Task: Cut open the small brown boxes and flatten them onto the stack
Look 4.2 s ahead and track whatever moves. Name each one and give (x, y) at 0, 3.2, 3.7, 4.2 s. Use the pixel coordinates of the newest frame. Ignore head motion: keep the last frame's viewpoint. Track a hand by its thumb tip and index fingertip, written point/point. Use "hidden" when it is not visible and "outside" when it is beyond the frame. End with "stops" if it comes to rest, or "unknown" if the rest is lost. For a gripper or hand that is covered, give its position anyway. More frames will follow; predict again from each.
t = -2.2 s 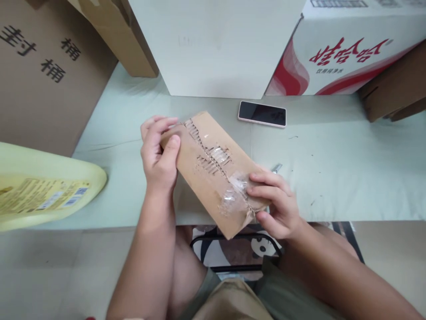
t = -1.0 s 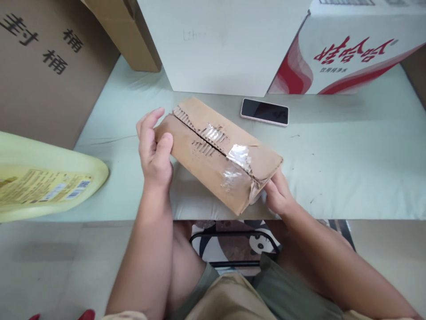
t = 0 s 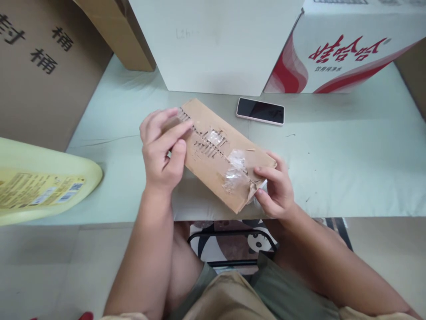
left hand: (185, 140)/(188, 124) (191, 152)/(192, 131) stops
right hand: (253, 191)/(252, 172) (273, 219)/(264, 227) unknown

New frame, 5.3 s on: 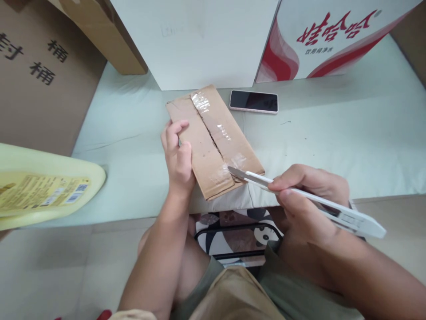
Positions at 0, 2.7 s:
small brown cardboard box: (214, 142) (212, 123)
white utility knife: (308, 200) (348, 173)
left hand: (185, 139)/(187, 126) (192, 158)/(164, 134)
right hand: (273, 190)/(270, 201) outside/(321, 171)

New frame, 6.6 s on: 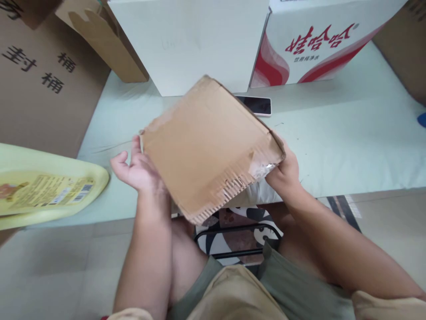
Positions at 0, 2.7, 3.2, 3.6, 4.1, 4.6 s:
small brown cardboard box: (210, 147) outside stops
small brown cardboard box: (113, 43) (113, 43) (113, 43) (113, 43) (116, 82) (223, 154)
right hand: (259, 153)/(253, 132) (387, 67)/(408, 40) (221, 61)/(211, 52) unknown

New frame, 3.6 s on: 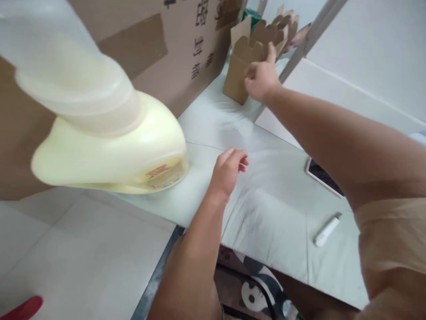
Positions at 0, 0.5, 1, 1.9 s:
small brown cardboard box: (244, 69) (247, 98) (334, 225) (321, 216)
left hand: (244, 151)/(245, 160) (220, 146)/(222, 155) (316, 174)/(317, 169) (335, 190)/(323, 178)

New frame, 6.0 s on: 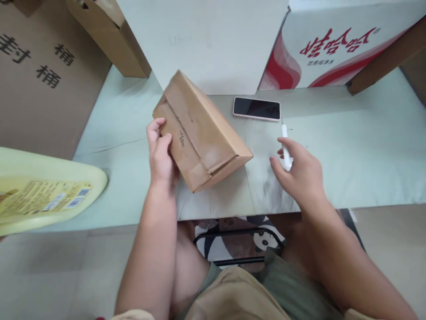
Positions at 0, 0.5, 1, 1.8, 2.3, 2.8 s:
small brown cardboard box: (200, 133) (209, 139) (223, 137) (224, 134) (225, 154) (214, 158)
white utility knife: (285, 147) (269, 153) stops
left hand: (172, 133)/(163, 123) (166, 134)/(166, 135) (176, 138)/(170, 148) (167, 134)/(184, 140) (178, 144)/(176, 143) (167, 132)/(172, 135)
right hand: (272, 158)/(274, 142) (248, 177)/(243, 149) (259, 175)/(288, 124) (260, 160)/(280, 128) (284, 148)/(280, 135) (281, 148)/(282, 134)

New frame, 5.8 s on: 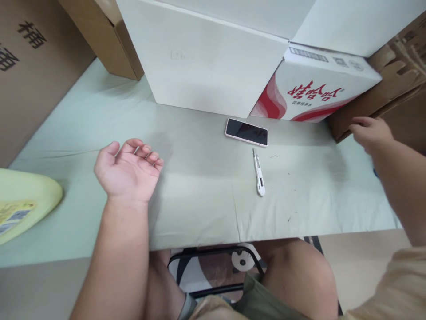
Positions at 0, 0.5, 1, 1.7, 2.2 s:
small brown cardboard box: (386, 108) (386, 111) (386, 113) (394, 99) hidden
left hand: (116, 142)/(133, 147) (115, 142)/(133, 147) (121, 139)/(139, 145) (91, 157)/(89, 154) (74, 167)/(74, 170)

